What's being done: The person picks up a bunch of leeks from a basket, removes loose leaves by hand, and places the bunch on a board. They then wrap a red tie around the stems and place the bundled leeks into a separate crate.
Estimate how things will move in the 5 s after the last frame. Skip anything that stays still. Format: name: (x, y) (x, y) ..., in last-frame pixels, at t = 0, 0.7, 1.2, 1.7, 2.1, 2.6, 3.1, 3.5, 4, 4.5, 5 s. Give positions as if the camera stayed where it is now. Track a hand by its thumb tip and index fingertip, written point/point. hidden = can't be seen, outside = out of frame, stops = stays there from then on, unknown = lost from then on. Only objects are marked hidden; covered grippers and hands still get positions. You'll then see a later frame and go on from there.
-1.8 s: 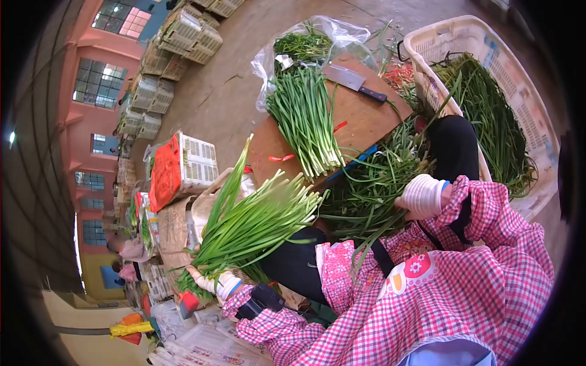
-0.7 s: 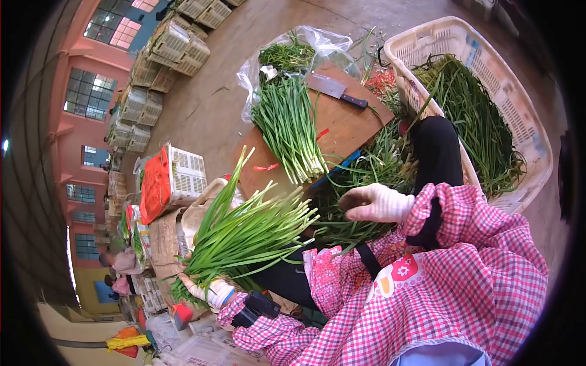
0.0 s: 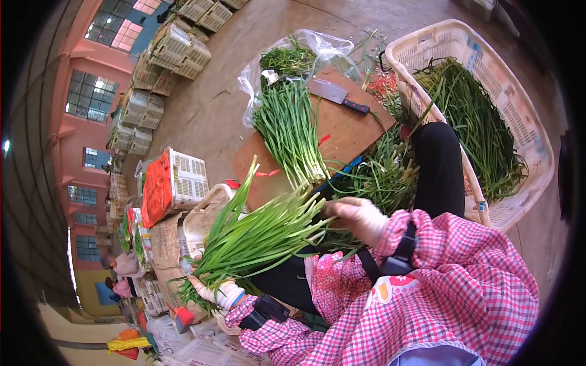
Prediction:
bunch of green leeks: (249, 240) (254, 243) (251, 245) (253, 251) (253, 251) (257, 246) (254, 245) (256, 247) (259, 244) (237, 248) (247, 258)
left hand: (186, 275)/(188, 263) (187, 278)/(189, 267) (188, 278)/(190, 268) (189, 283)/(193, 272) (187, 281)/(189, 269) (191, 272)/(197, 258) (181, 274)/(186, 261) (183, 278)/(189, 264) (180, 269)/(185, 260) (174, 282)/(174, 272) (182, 286)/(183, 271)
right hand: (337, 205)/(327, 206) (317, 222)/(314, 236) (376, 235)/(362, 226) (324, 231)/(313, 208) (315, 232)/(310, 224) (329, 217)/(329, 213) (392, 192)/(383, 181) (323, 229)/(319, 223) (340, 210)/(326, 209) (378, 229)/(366, 209) (333, 279)/(342, 284)

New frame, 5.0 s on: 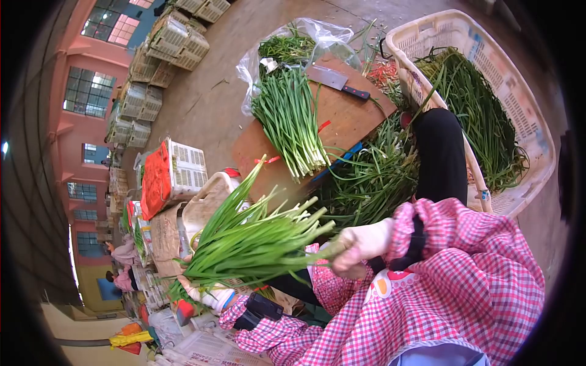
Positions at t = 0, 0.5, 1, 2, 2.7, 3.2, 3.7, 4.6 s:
bunch of green leeks: (245, 247) (248, 219) (253, 231) (261, 226) (249, 237) (242, 240) (244, 240) (255, 234)
left hand: (179, 276)/(180, 261) (191, 260)/(193, 246) (185, 273)/(186, 255) (179, 265)/(182, 249) (180, 275)/(181, 261) (179, 277)/(180, 265) (175, 274)/(175, 262) (181, 260)/(186, 253)
right hand: (335, 267)/(344, 272) (406, 234)/(385, 226) (333, 212)/(326, 198) (351, 163)/(337, 163) (325, 233)/(323, 235) (390, 206)/(388, 208) (335, 213)/(331, 204) (325, 232)/(322, 228)

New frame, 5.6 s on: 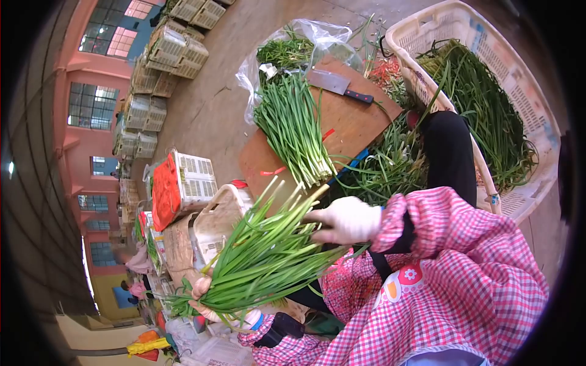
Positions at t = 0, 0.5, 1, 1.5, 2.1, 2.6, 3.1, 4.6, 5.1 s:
bunch of green leeks: (264, 261) (267, 267) (270, 276) (271, 275) (280, 275) (256, 280) stops
left hand: (189, 302)/(198, 300) (208, 289)/(200, 296) (209, 302)/(206, 316) (213, 298)/(210, 304) (227, 298)/(225, 295) (197, 307)/(193, 305) (171, 326)/(179, 326) (248, 304)/(261, 294) (243, 298)/(251, 288)
right hand: (317, 237)/(309, 221) (399, 226)/(400, 221) (336, 238)/(327, 228) (341, 242)/(336, 241) (341, 224)/(317, 202) (386, 225)/(388, 217) (382, 226)/(363, 208) (309, 250)/(314, 248) (411, 209)/(400, 232)

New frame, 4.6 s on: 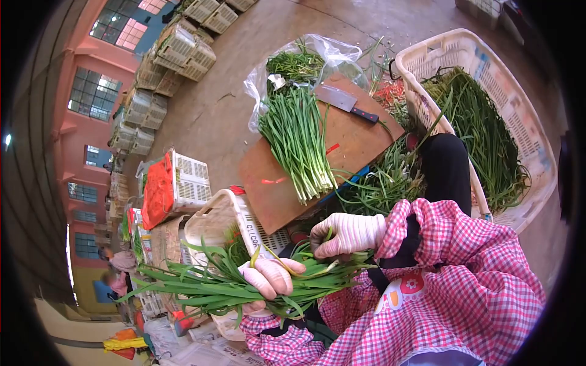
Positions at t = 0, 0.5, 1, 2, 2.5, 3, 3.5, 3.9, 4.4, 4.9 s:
bunch of green leeks: (266, 282) (259, 282) (257, 293) (252, 256) (260, 257) (284, 265) (279, 284) (277, 290) (287, 288) (285, 289)
left hand: (257, 305)/(269, 295) (248, 300)/(256, 290) (241, 309)/(250, 299) (185, 267)/(193, 261) (180, 270)/(188, 261) (210, 290)/(217, 278) (231, 323)/(234, 314) (228, 322)/(233, 317) (239, 322)/(242, 314) (242, 326)/(245, 318)
right hand: (315, 255)/(319, 254) (430, 206)/(419, 228) (333, 276)/(313, 246) (419, 216)/(408, 207) (357, 258)/(347, 249) (341, 214)/(324, 191) (338, 254)/(334, 251) (314, 278)/(311, 275) (392, 229)/(389, 221) (330, 266)/(329, 268)

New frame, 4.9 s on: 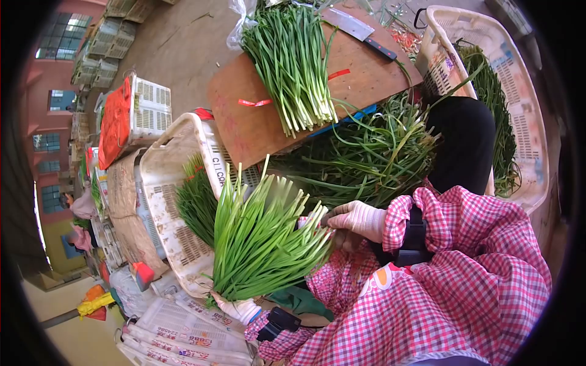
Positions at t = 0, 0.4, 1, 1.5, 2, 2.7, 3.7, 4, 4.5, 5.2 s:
bunch of green leeks: (258, 242) (255, 243) (248, 248) (247, 243) (251, 247) (256, 238) (255, 234) (253, 235) (256, 238) (259, 239)
left hand: (210, 290)/(212, 279) (211, 292)/(213, 281) (207, 301)/(204, 289) (207, 302)/(204, 291) (211, 299)/(209, 290) (216, 292)/(221, 280) (216, 288)/(220, 276) (217, 288)/(220, 278) (216, 289)/(220, 279) (221, 290)/(225, 280)
right hand: (328, 223)/(324, 225) (303, 222)/(303, 226) (327, 231)/(314, 231) (402, 168)/(391, 160) (304, 222)/(301, 222) (398, 141)/(382, 136) (388, 169)/(365, 180) (325, 223)/(320, 225) (353, 253)/(352, 264) (349, 237)/(348, 231)

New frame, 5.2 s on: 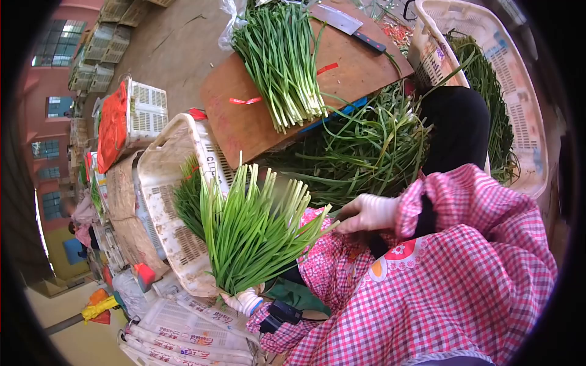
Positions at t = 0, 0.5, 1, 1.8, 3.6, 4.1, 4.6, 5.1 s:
bunch of green leeks: (255, 236) (253, 236) (261, 234) (255, 235) (256, 199) (260, 229) stops
left hand: (218, 287)/(222, 278) (219, 286)/(223, 276) (223, 280)/(225, 267) (218, 286)/(223, 272) (223, 242)/(231, 221) (216, 276)/(218, 259) (211, 279)/(214, 261) (209, 273)/(212, 255)
right hand: (340, 230)/(340, 224) (346, 243)/(354, 257) (406, 234)/(404, 232) (362, 255)/(360, 246) (312, 230)/(303, 219) (387, 224)/(377, 225) (301, 200)/(297, 185) (329, 189)/(315, 171)

